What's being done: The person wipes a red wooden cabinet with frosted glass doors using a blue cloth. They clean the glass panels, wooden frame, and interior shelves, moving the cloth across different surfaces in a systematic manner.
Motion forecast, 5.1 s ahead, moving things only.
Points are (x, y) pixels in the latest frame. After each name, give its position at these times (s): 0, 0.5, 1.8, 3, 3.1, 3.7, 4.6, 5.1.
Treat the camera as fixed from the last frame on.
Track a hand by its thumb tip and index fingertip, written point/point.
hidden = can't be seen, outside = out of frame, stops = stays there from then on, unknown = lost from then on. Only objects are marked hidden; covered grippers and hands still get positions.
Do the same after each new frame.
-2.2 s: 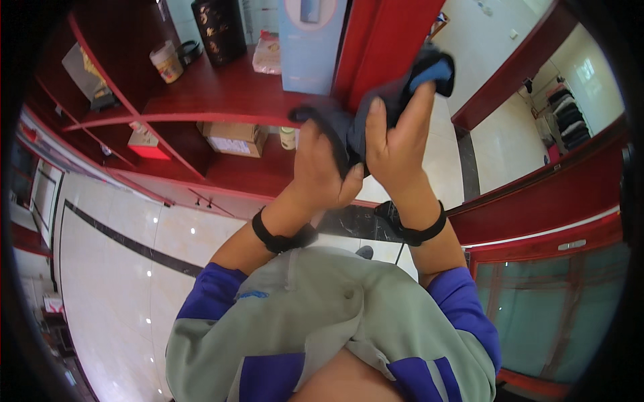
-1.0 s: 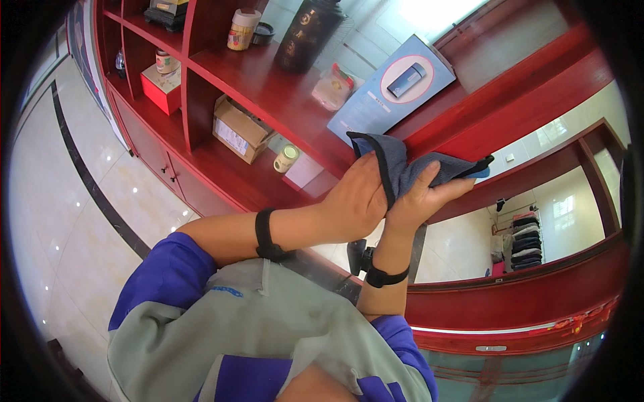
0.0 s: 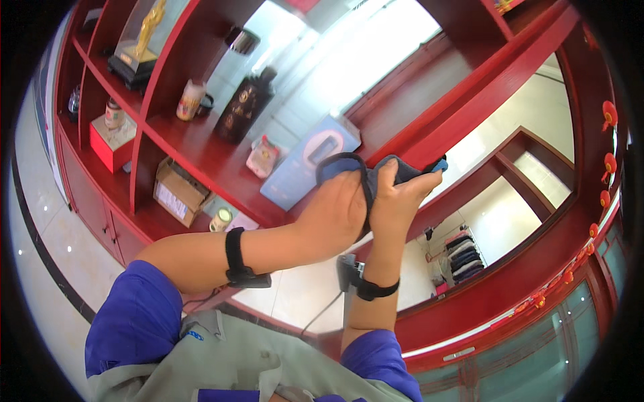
blue and gray cleaning cloth: (372, 175) (464, 103) (319, 214) (250, 270) (247, 273) (292, 247) (303, 254) (246, 278)
left hand: (359, 208)/(363, 185) (443, 136)/(454, 105) (304, 251)/(302, 232) (238, 281)/(242, 258) (236, 283)/(240, 260) (275, 260)/(290, 240) (275, 272)/(288, 263) (249, 297)/(255, 291)
right hand: (392, 159)/(433, 157) (478, 82)/(511, 95) (325, 204)/(376, 197) (247, 270)/(270, 256) (243, 271)/(264, 260) (298, 251)/(299, 228) (311, 249)/(329, 222) (246, 266)/(244, 262)

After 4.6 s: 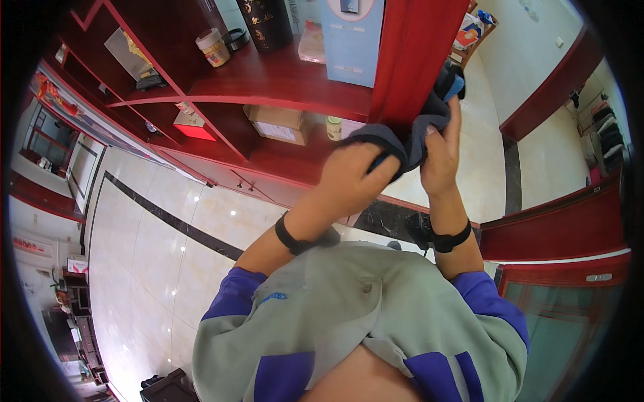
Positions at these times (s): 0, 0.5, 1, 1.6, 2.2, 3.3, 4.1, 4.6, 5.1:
blue and gray cleaning cloth: (413, 139) (375, 179) (391, 80) (382, 141) (377, 139) (382, 131) (385, 159) (427, 191) (396, 208)
left hand: (384, 171)/(393, 156) (378, 202)/(383, 194) (393, 128)/(400, 104) (390, 168)/(388, 143) (378, 171)/(379, 155) (385, 159)/(389, 152) (390, 177)/(378, 168) (409, 200)/(413, 184) (402, 222)/(382, 210)
right hand: (422, 130)/(437, 87) (373, 166)/(373, 161) (398, 96)/(402, 56) (382, 151)/(379, 123) (392, 153)/(384, 133) (384, 150)/(383, 128) (389, 154)/(381, 153) (429, 203)/(401, 204) (384, 165)/(379, 173)

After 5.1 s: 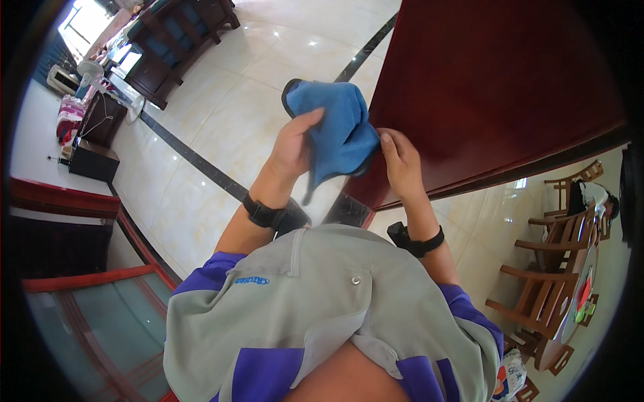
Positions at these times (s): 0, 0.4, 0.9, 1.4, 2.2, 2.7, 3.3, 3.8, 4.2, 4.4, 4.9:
blue and gray cleaning cloth: (335, 129) (353, 156) (385, 198) (463, 154) (496, 200) (474, 193) (501, 91) (435, 122) (472, 71) (425, 108) (450, 66)
left hand: (317, 110)/(336, 103) (341, 130)/(341, 131) (373, 186)/(392, 175) (397, 132)/(396, 116) (465, 199)/(483, 178) (416, 189)/(411, 182) (469, 69)/(500, 41) (425, 135)/(438, 113) (453, 82)/(469, 59) (419, 119)/(432, 108) (439, 91)/(458, 73)
right hand: (383, 135)/(377, 141) (367, 170)/(365, 159) (399, 190)/(404, 184) (503, 179)/(516, 171) (498, 179)/(511, 173) (493, 173)/(506, 161) (529, 134)/(537, 125) (449, 151)/(453, 132) (481, 119)/(496, 99) (433, 138)/(442, 125) (465, 124)/(467, 100)

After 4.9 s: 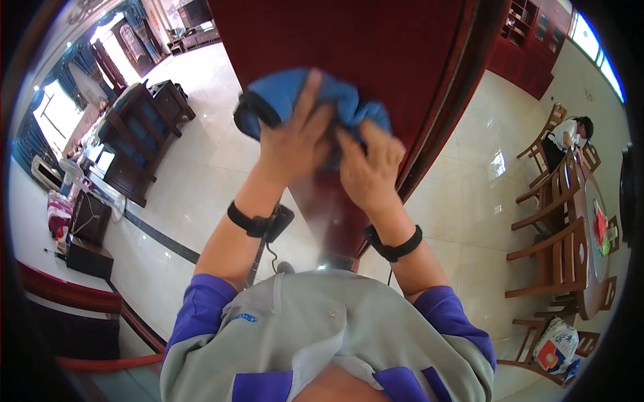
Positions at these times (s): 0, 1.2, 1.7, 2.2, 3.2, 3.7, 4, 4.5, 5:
blue and gray cleaning cloth: (317, 109) (320, 108) (330, 168) (313, 84) (344, 81) (341, 146) (358, 87) (349, 113) (348, 107)
left hand: (321, 133)/(328, 111) (318, 133)/(323, 106) (332, 176)/(336, 162) (324, 101)/(316, 68) (352, 92)/(356, 52) (345, 155)/(362, 144) (361, 98)/(379, 73) (373, 134)/(390, 115) (382, 120)/(392, 95)
right hand: (350, 150)/(339, 130) (352, 134)/(343, 125) (345, 169)/(337, 162) (351, 115)/(334, 101) (391, 124)/(382, 104) (368, 192)/(360, 181) (389, 165)/(382, 141) (375, 186)/(373, 164) (373, 175)/(375, 157)

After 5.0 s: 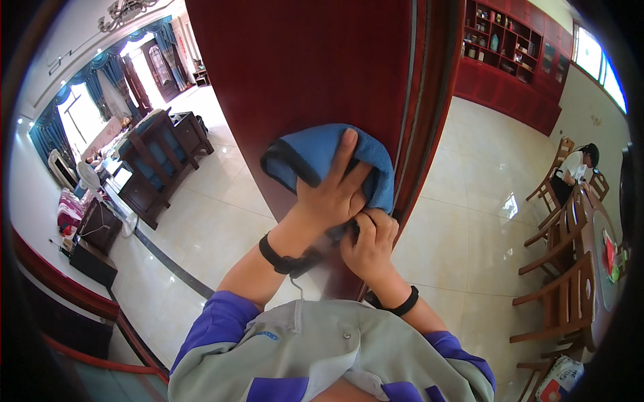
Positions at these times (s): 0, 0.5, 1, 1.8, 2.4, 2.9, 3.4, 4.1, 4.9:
blue and gray cleaning cloth: (332, 166) (329, 97) (329, 88) (288, 121) (293, 201) (290, 224) (295, 205) (301, 203) (292, 194)
left hand: (360, 178)/(370, 155) (358, 112)/(363, 82) (360, 101)/(368, 67) (313, 118)/(295, 84) (308, 200)/(294, 183) (304, 222)/(293, 212) (302, 219)/(293, 203) (302, 221)/(284, 193) (305, 213)/(278, 181)
right hand: (356, 228)/(356, 212) (377, 176)/(377, 124) (374, 171)/(371, 133) (357, 173)/(327, 134) (322, 228)/(305, 219) (300, 237)/(288, 231) (302, 223)/(296, 218) (333, 221)/(318, 207) (315, 213)/(315, 204)

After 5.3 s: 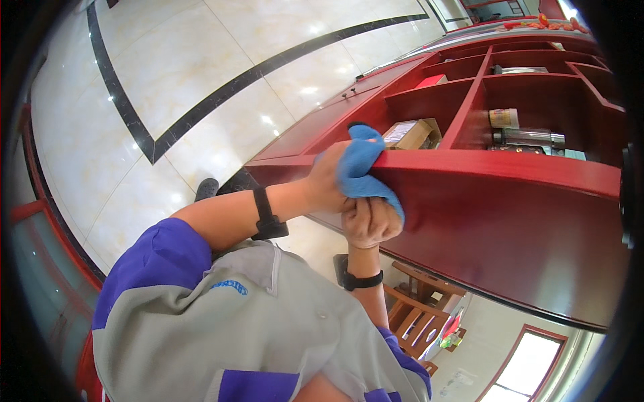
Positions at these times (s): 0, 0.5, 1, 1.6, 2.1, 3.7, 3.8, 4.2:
blue and gray cleaning cloth: (362, 171) (328, 161) (483, 189) (373, 158) (446, 171) (433, 210) (421, 208) (371, 203)
left hand: (377, 184)/(385, 155) (325, 186)/(340, 166) (444, 201)/(474, 155) (378, 179)/(392, 167) (448, 203)/(492, 187) (416, 221)/(449, 212) (408, 219)/(441, 210) (356, 213)/(385, 215)
right hand: (355, 191)/(362, 191) (322, 189)/(322, 178) (465, 229)/(467, 219) (366, 197)/(365, 181) (448, 229)/(461, 212) (412, 256)/(426, 246) (401, 254)/(415, 244) (363, 245)/(375, 234)

